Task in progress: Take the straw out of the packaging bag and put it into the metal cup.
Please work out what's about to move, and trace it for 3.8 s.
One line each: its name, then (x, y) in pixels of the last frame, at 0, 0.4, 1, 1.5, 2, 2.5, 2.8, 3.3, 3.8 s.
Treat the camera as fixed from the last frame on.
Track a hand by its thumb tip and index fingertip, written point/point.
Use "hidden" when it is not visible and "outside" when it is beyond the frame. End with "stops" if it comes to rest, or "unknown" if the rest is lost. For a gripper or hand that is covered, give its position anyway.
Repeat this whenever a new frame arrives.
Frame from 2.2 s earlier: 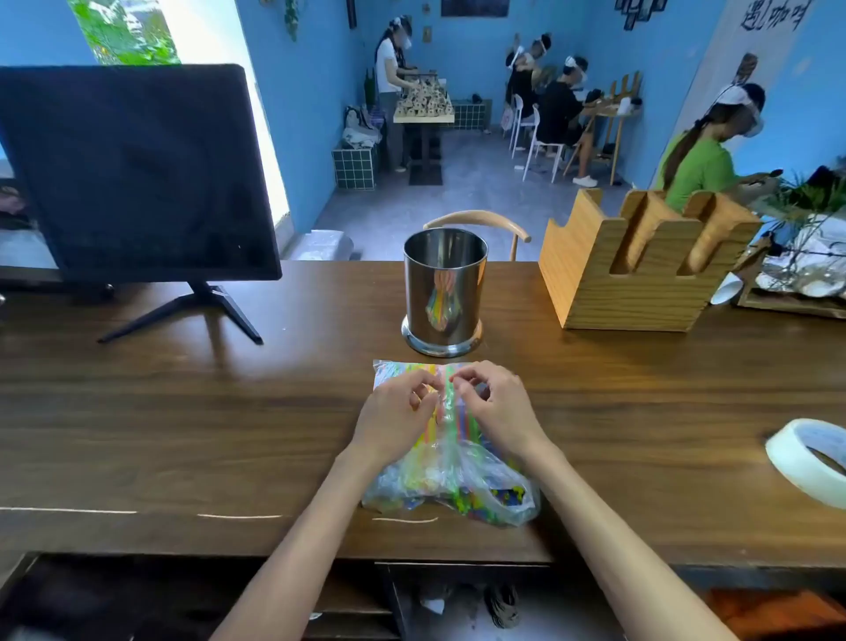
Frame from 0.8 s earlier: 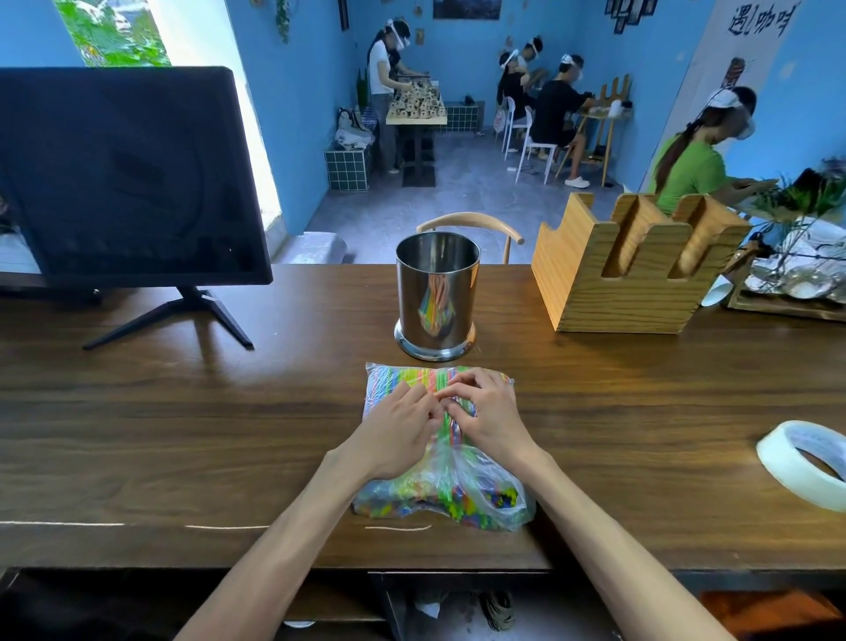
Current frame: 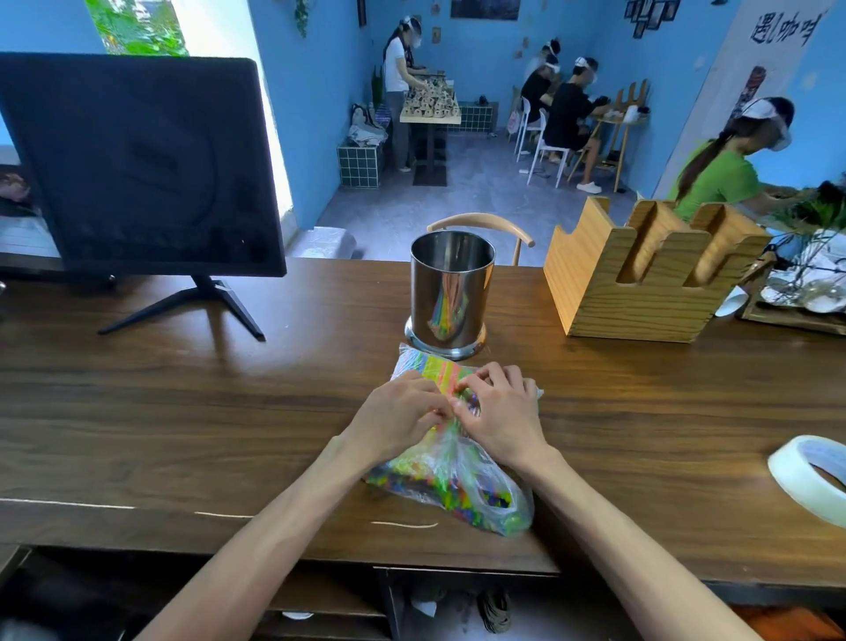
clear plastic packaging bag: (452, 452) (480, 448) (485, 448) (478, 439) (468, 430) (457, 423) (459, 430) (442, 417) (448, 401)
bundle of colorful straws: (452, 441) (482, 439) (496, 437) (511, 434) (504, 429) (477, 435) (459, 448) (447, 432) (453, 417)
left hand: (443, 414)/(448, 417) (420, 413)/(425, 415) (403, 429)/(396, 428) (353, 422)/(364, 442) (521, 514)/(510, 466) (422, 461)/(443, 425) (385, 423)/(391, 383) (447, 414)/(406, 380) (458, 408)/(429, 362)
right hand: (454, 397)/(457, 384) (471, 396)/(465, 371) (461, 400)/(461, 365) (486, 389)/(500, 358) (464, 374)/(460, 349) (481, 382)/(494, 365) (491, 397)/(511, 368) (446, 399)/(481, 358) (467, 390)/(484, 341)

